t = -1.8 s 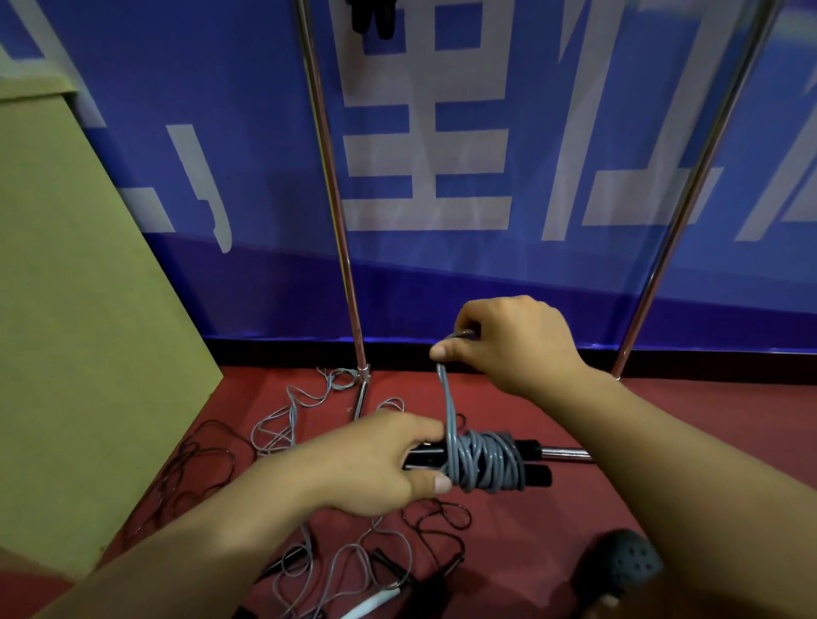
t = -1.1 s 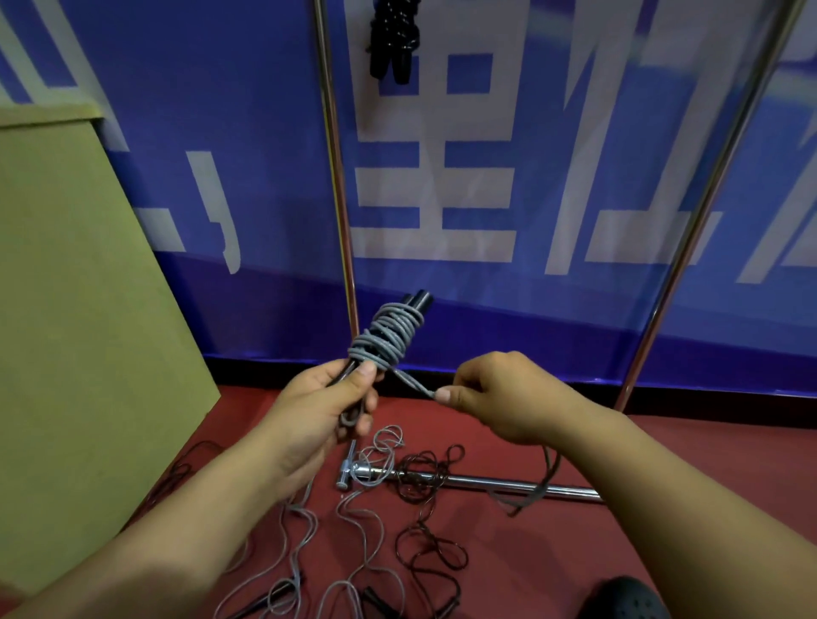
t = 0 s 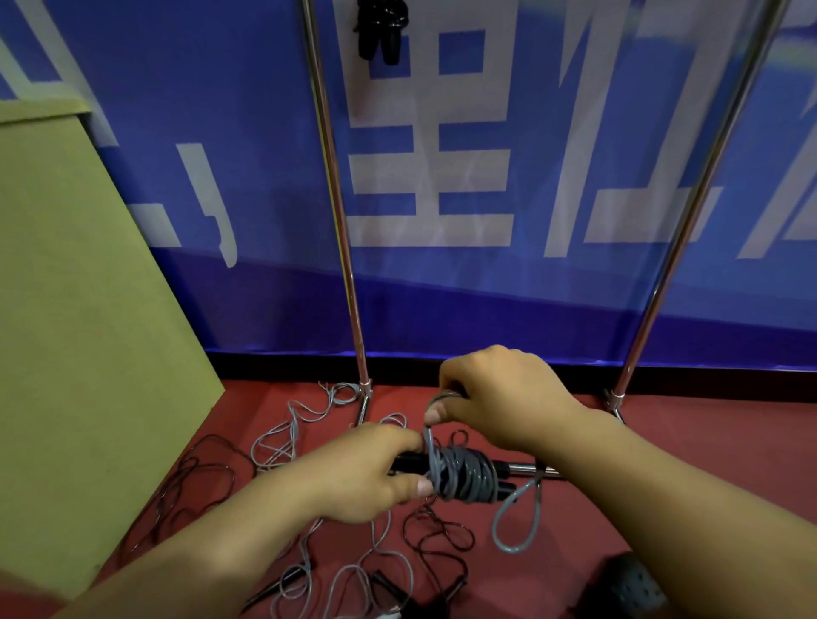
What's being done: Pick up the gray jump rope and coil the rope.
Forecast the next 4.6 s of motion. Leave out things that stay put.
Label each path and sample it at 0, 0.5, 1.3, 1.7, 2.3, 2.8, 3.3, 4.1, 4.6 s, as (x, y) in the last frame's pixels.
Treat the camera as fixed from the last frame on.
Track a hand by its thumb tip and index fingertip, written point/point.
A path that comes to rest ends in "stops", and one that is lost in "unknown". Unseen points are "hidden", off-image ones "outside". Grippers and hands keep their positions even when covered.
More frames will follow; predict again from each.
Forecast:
gray jump rope with black handles: (458, 472) (481, 437) (406, 346) (392, 371) (444, 442) (478, 430) (419, 358) (411, 400) (419, 420)
left hand: (432, 484)/(432, 468) (436, 451)/(435, 450) (391, 365)/(392, 387) (378, 381)/(361, 399) (419, 411)/(404, 427) (422, 388)/(422, 410) (374, 332)/(375, 368) (399, 383)/(393, 392) (401, 354)/(413, 359)
right hand: (416, 412)/(452, 392) (446, 381)/(458, 379) (399, 421)/(421, 429) (420, 403)/(437, 416) (415, 368)/(453, 364) (410, 370)/(440, 380) (378, 407)/(395, 416) (399, 377)/(436, 375) (401, 339)/(433, 347)

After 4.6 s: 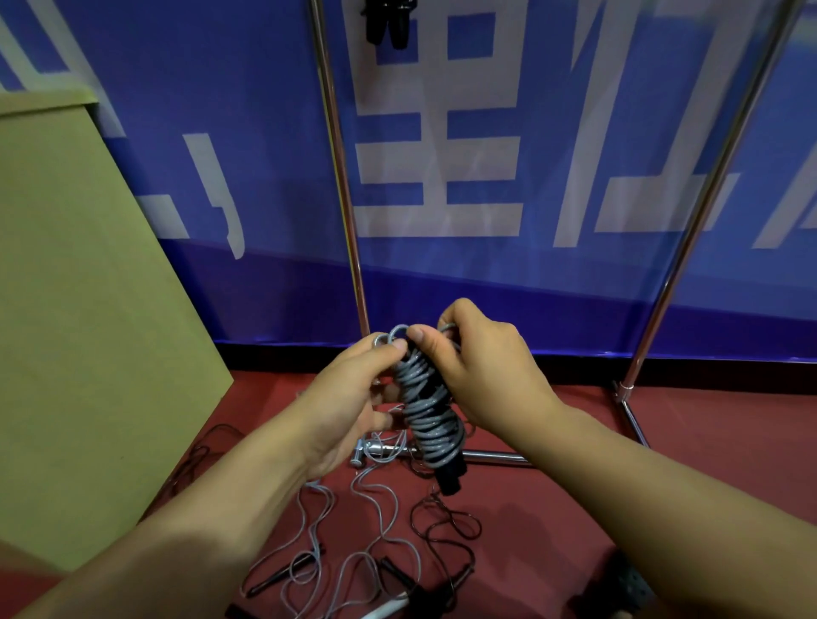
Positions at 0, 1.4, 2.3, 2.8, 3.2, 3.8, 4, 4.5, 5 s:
gray jump rope with black handles: (429, 408) (403, 396) (396, 403) (399, 410) (414, 402) (409, 411) (409, 416) (400, 405) (404, 398)
left hand: (411, 343)/(422, 348) (413, 332)/(422, 350) (402, 330)/(421, 348) (403, 343)/(429, 362) (414, 346)/(435, 361) (410, 329)/(428, 356) (412, 337)/(432, 363) (402, 325)/(402, 338) (407, 321)/(414, 331)
right hand: (411, 327)/(443, 336) (437, 318)/(412, 315) (432, 328)/(420, 319) (427, 330)/(418, 332) (442, 335)/(428, 333) (433, 338)/(425, 348) (425, 336)/(418, 338) (427, 323)/(417, 339) (431, 327)/(418, 333)

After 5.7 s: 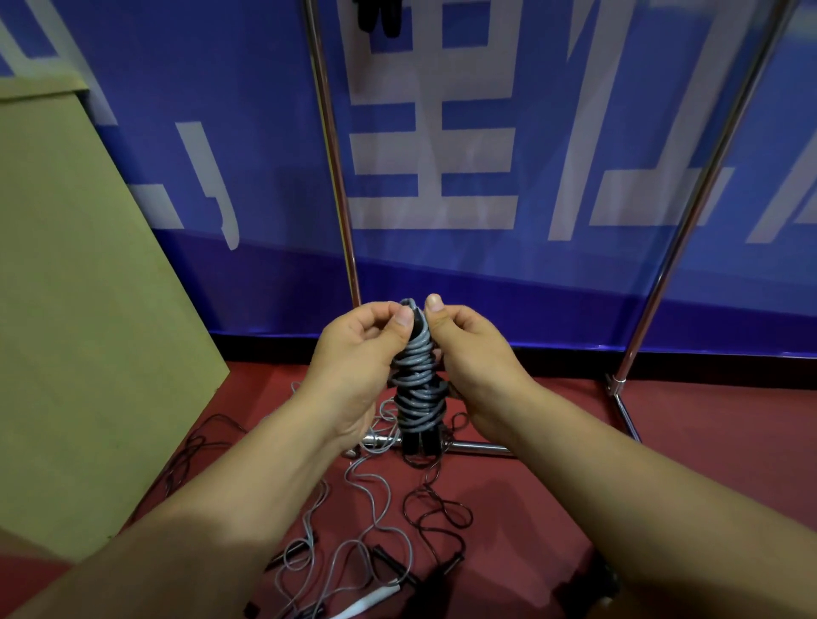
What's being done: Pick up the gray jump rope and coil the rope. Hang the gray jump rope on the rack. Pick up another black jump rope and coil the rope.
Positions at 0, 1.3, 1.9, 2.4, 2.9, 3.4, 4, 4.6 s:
gray jump rope with black handles: (419, 379) (605, 36) outside outside stops
black jump rope: (435, 513) (435, 513) (435, 513) (435, 513) (435, 513) (435, 513) (439, 428) (456, 420)
left hand: (409, 310)/(416, 314) outside outside (373, 237)/(382, 260) (369, 537)/(374, 565) (406, 587)/(411, 561) (426, 566)/(406, 549) (449, 556)/(436, 552)
right hand: (425, 296)/(411, 321) outside outside (429, 217)/(434, 239) (436, 538)/(451, 573) (451, 574)/(452, 574) (438, 542)/(442, 565) (476, 556)/(465, 573)

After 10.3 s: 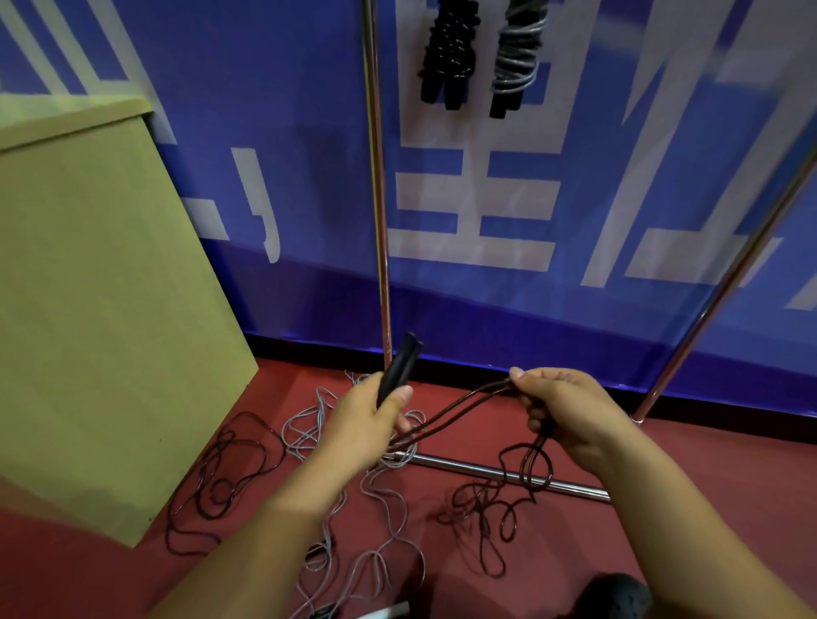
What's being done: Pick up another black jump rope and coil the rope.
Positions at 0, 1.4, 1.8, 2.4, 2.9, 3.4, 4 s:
black jump rope: (396, 380) (388, 377) (403, 404) (472, 472) (424, 386) (395, 370) (375, 371)
left hand: (407, 388)/(408, 397) (394, 389)/(400, 396) (403, 420)/(400, 422) (464, 496)/(459, 495) (428, 397)/(437, 405) (402, 379)/(416, 387) (380, 382)/(387, 396)
right hand: (506, 372)/(521, 391) (449, 421)/(449, 428) (440, 441)/(453, 460) (463, 409)/(490, 423) (462, 405)/(469, 415) (491, 402)/(472, 408) (464, 407)/(463, 433)

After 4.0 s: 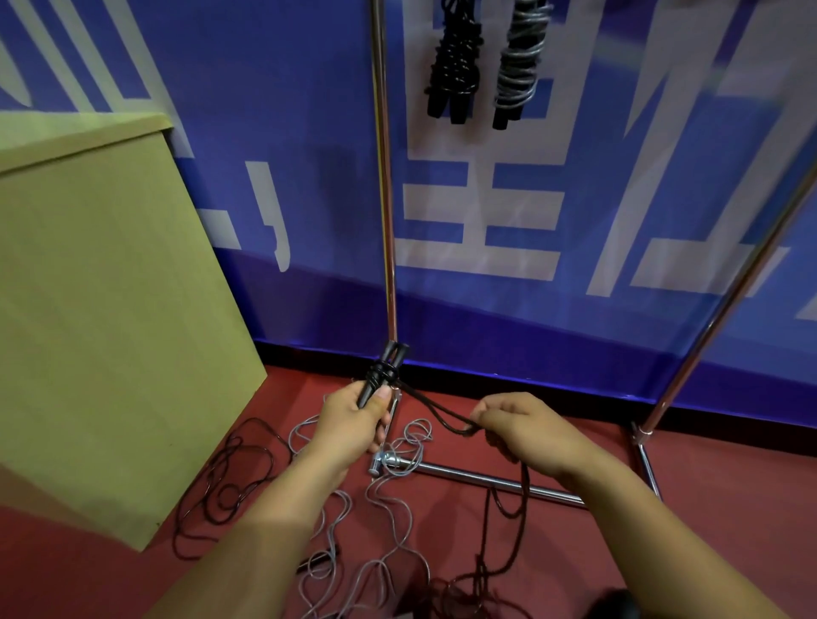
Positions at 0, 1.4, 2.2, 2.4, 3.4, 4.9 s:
black jump rope: (380, 376) (442, 376) (429, 434) (463, 461) (412, 371) (464, 419)
left hand: (385, 388)/(392, 401) (443, 386)/(454, 395) (427, 451)/(422, 451) (456, 478)/(440, 476) (408, 385)/(420, 390) (456, 441)/(466, 449)
right hand: (468, 412)/(467, 437) (466, 399)/(465, 440) (451, 436)/(452, 451) (463, 413)/(471, 430) (458, 431)/(469, 442) (470, 414)/(487, 428)

